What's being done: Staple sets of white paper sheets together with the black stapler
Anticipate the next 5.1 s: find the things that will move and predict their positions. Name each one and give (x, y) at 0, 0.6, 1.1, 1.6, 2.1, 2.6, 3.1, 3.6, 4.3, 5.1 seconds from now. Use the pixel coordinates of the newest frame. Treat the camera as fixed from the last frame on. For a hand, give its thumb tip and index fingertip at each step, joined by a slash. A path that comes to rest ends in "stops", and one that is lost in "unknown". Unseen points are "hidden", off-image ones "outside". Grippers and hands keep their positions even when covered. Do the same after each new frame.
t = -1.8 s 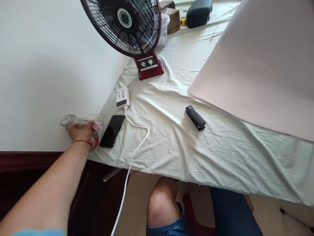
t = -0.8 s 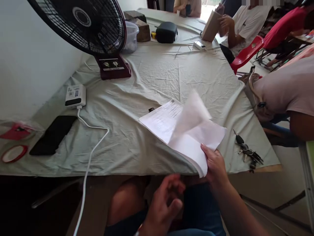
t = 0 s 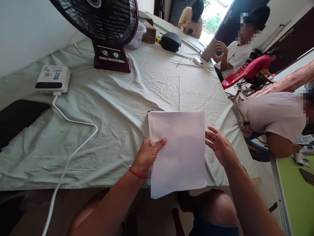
stack of white paper sheets: (178, 152) (178, 149) (178, 148) (178, 145) (179, 146) (178, 147) (176, 146) (177, 146) (176, 146) (178, 146)
left hand: (171, 138)/(168, 137) (158, 124)/(157, 131) (160, 127)/(156, 130) (153, 128)/(145, 124) (155, 126)/(156, 126) (156, 126)/(156, 126) (155, 124)/(149, 126) (155, 125)/(153, 125) (158, 126)/(154, 129) (158, 124)/(158, 124)
right hand: (218, 133)/(209, 128) (193, 129)/(193, 132) (194, 129)/(196, 130) (198, 127)/(201, 130) (197, 128)/(200, 131) (197, 128)/(198, 130) (195, 127)/(196, 129) (196, 127)/(198, 130) (196, 128)/(196, 129) (199, 127)/(201, 130)

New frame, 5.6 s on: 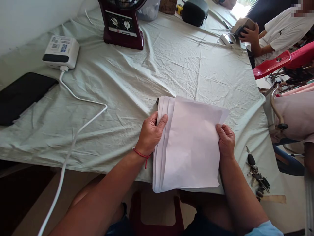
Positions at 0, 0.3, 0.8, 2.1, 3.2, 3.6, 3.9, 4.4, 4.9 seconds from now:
stack of white paper sheets: (189, 144) (189, 145) (192, 145) (191, 145) (196, 153) stops
left hand: (170, 115)/(170, 117) (176, 118)/(173, 121) (171, 116)/(171, 118) (180, 121)/(177, 119) (181, 122)/(177, 126) (183, 124)/(179, 126) (181, 122)/(179, 125) (180, 121)/(176, 128) (177, 120)/(176, 128)
right hand: (217, 125)/(218, 129) (216, 125)/(216, 129) (222, 124)/(222, 128) (221, 127)/(220, 125) (216, 131)/(214, 130) (218, 131)/(217, 128) (218, 130)/(217, 128) (218, 130)/(218, 128) (222, 130)/(222, 129)

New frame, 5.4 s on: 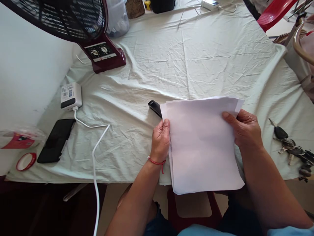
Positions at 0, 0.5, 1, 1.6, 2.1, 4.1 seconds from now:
stack of white paper sheets: (202, 145) (203, 144) (203, 143) (204, 144) (195, 136) (199, 123)
left hand: (169, 118)/(174, 125) (170, 118)/(174, 129) (170, 118)/(175, 127) (173, 117)/(179, 124) (167, 115)/(170, 114) (172, 123)/(167, 118)
right hand: (222, 112)/(224, 110) (221, 112)/(223, 110) (227, 109)/(228, 111) (231, 109)/(233, 112) (228, 110)/(223, 107) unknown

